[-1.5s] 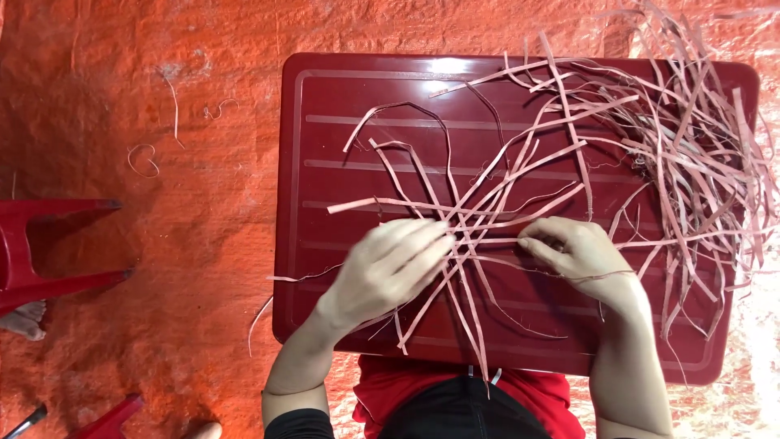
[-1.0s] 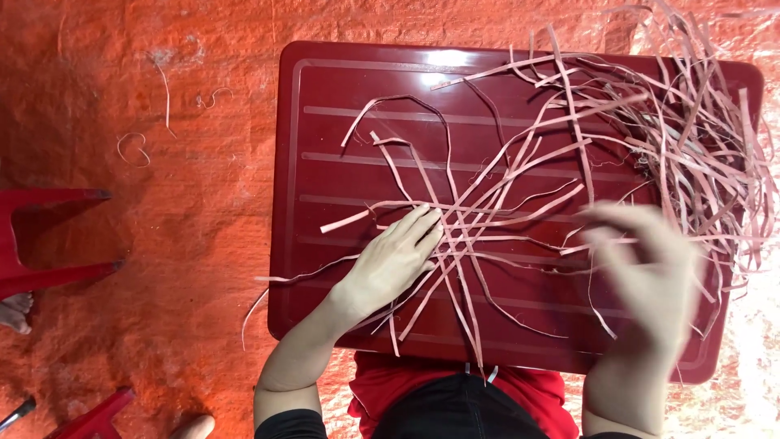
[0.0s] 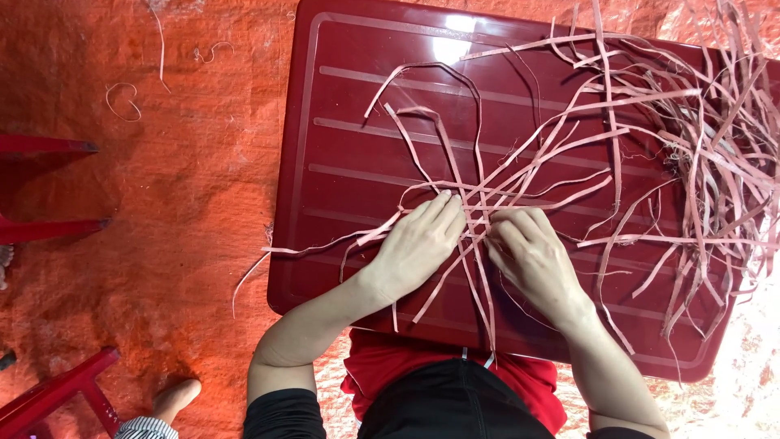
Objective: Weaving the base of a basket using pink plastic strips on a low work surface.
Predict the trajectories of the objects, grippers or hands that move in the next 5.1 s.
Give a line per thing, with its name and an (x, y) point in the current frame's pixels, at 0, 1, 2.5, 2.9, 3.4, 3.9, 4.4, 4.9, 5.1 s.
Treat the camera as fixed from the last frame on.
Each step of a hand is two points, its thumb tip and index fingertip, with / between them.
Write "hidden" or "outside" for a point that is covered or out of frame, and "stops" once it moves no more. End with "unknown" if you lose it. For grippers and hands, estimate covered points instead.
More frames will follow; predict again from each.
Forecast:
left hand: (451, 224)/(458, 213) (454, 229)/(472, 205) (461, 240)/(470, 182) (458, 241)/(472, 187) (460, 242)/(472, 189) (461, 239)/(471, 189) (455, 234)/(474, 192) (461, 236)/(472, 191) (462, 236)/(473, 191)
right hand: (489, 241)/(490, 235) (491, 239)/(492, 208) (496, 239)/(503, 189) (497, 236)/(498, 190) (502, 241)/(501, 205) (499, 239)/(504, 201) (494, 238)/(499, 190) stops

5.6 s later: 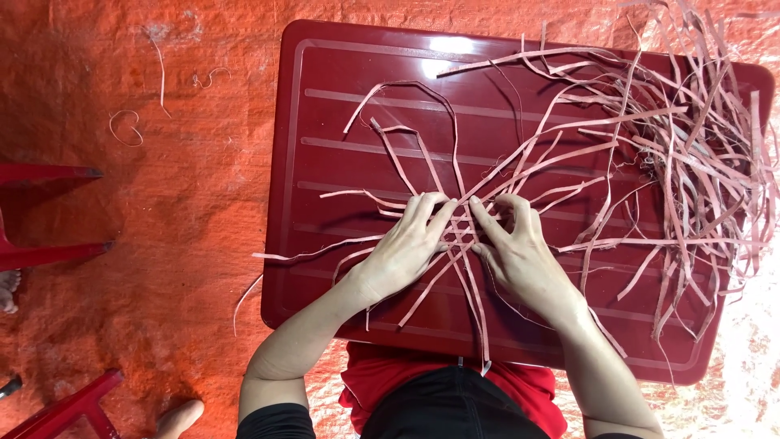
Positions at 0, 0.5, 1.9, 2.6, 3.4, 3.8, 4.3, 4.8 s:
left hand: (446, 247)/(455, 204) (447, 246)/(455, 205) (456, 217)/(461, 211) (457, 209)/(456, 202) (457, 206)/(465, 193) (459, 203)/(456, 200) (466, 198)/(457, 194) (464, 198)/(455, 199)
right hand: (472, 249)/(471, 203) (470, 250)/(472, 208) (474, 231)/(471, 210) (472, 222)/(467, 210) (471, 224)/(477, 194) (464, 247)/(469, 203) stops

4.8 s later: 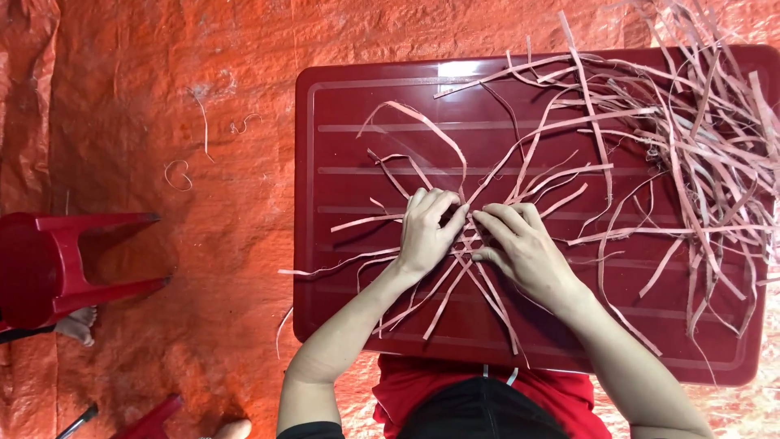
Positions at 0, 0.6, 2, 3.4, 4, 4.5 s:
left hand: (468, 207)/(459, 208) (448, 263)/(455, 216) (454, 254)/(464, 197) (450, 252)/(458, 205) (452, 251)/(453, 217) (453, 242)/(450, 205)
right hand: (473, 254)/(473, 213) (480, 257)/(477, 214) (480, 252)/(476, 210) (480, 255)/(475, 212) (482, 250)/(475, 213) (486, 253)/(486, 223)

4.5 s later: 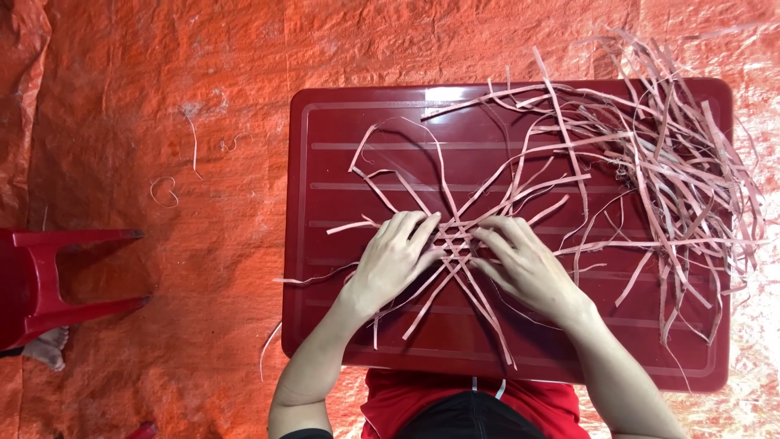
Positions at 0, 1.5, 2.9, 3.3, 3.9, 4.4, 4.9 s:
single long pink plastic strip: hidden hidden hidden hidden (467, 251) (467, 244) (467, 227)
left hand: (440, 252)/(437, 217) (425, 233)/(417, 229) (444, 239)/(426, 243) (447, 247)/(429, 251) (465, 261)/(460, 262) (407, 270)/(414, 281) (300, 235)/(326, 245)
right hand: (472, 262)/(472, 234) (525, 251)/(540, 229) (505, 251)/(487, 238) (489, 255)/(466, 248) (480, 249)/(464, 242) (491, 227)/(499, 199) (507, 219)/(498, 208)

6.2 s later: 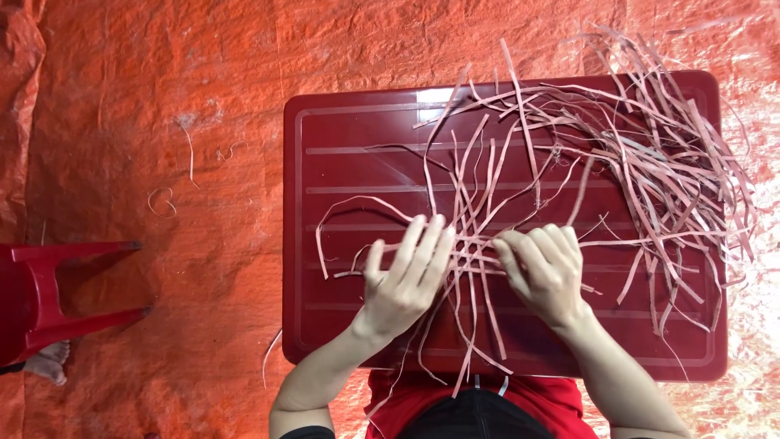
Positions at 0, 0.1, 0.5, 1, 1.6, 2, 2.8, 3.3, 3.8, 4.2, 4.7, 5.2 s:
single long pink plastic strip: (490, 240) (484, 245) (484, 264) (480, 258) (493, 245) (496, 244) (503, 240) (500, 241) (489, 239) (478, 239) (471, 236) (469, 236)
left hand: (443, 258)/(450, 233) (441, 252)/(456, 233) (455, 292)/(458, 296) (438, 263)/(446, 255) (420, 250)/(433, 241) (434, 278)/(446, 281) (409, 228)/(400, 199) (429, 282)/(447, 289) (403, 225)/(421, 213) (461, 278)/(458, 235) (456, 281)/(453, 231) (442, 275)/(452, 239)
right hand: (500, 245)/(502, 238) (495, 248)/(498, 247) (491, 256)/(497, 261) (501, 262)/(492, 262) (520, 249)/(505, 254) (528, 235)/(514, 243) (523, 235)/(532, 247) (519, 225)/(531, 231) (515, 236)/(515, 236) (496, 255)/(501, 254) (482, 270)/(481, 238) (475, 275)/(477, 239)

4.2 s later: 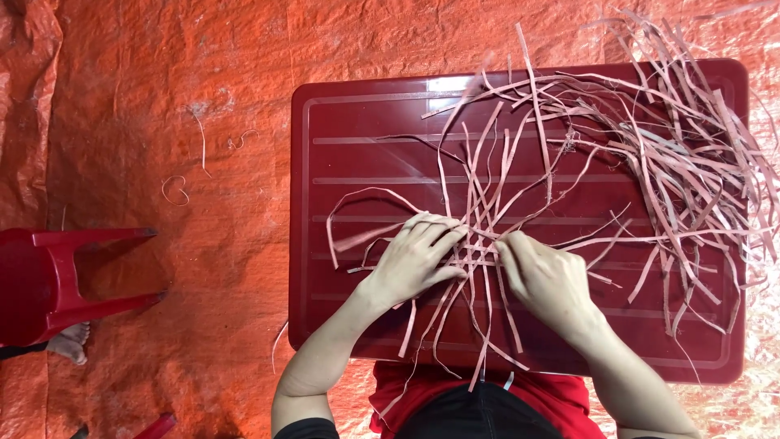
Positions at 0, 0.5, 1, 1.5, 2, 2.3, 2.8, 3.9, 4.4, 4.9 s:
single long pink plastic strip: (486, 234) (479, 230) (477, 231) (477, 231) (477, 230) (478, 229) (477, 237) (477, 241) (474, 250) (475, 250)
left hand: (468, 274)/(465, 230) (463, 275)/(461, 226) (448, 270)/(460, 233) (451, 263)/(459, 234) (453, 260)/(458, 234) (454, 265)/(459, 236) stops
right hand: (504, 250)/(509, 250) (489, 265)/(489, 233) (483, 270)/(485, 233) (487, 268)/(487, 232) (487, 268)/(488, 230) (486, 269)/(492, 230) (485, 266)/(496, 238) (484, 271)/(493, 235) (483, 266)/(484, 239) (489, 265)/(483, 239)

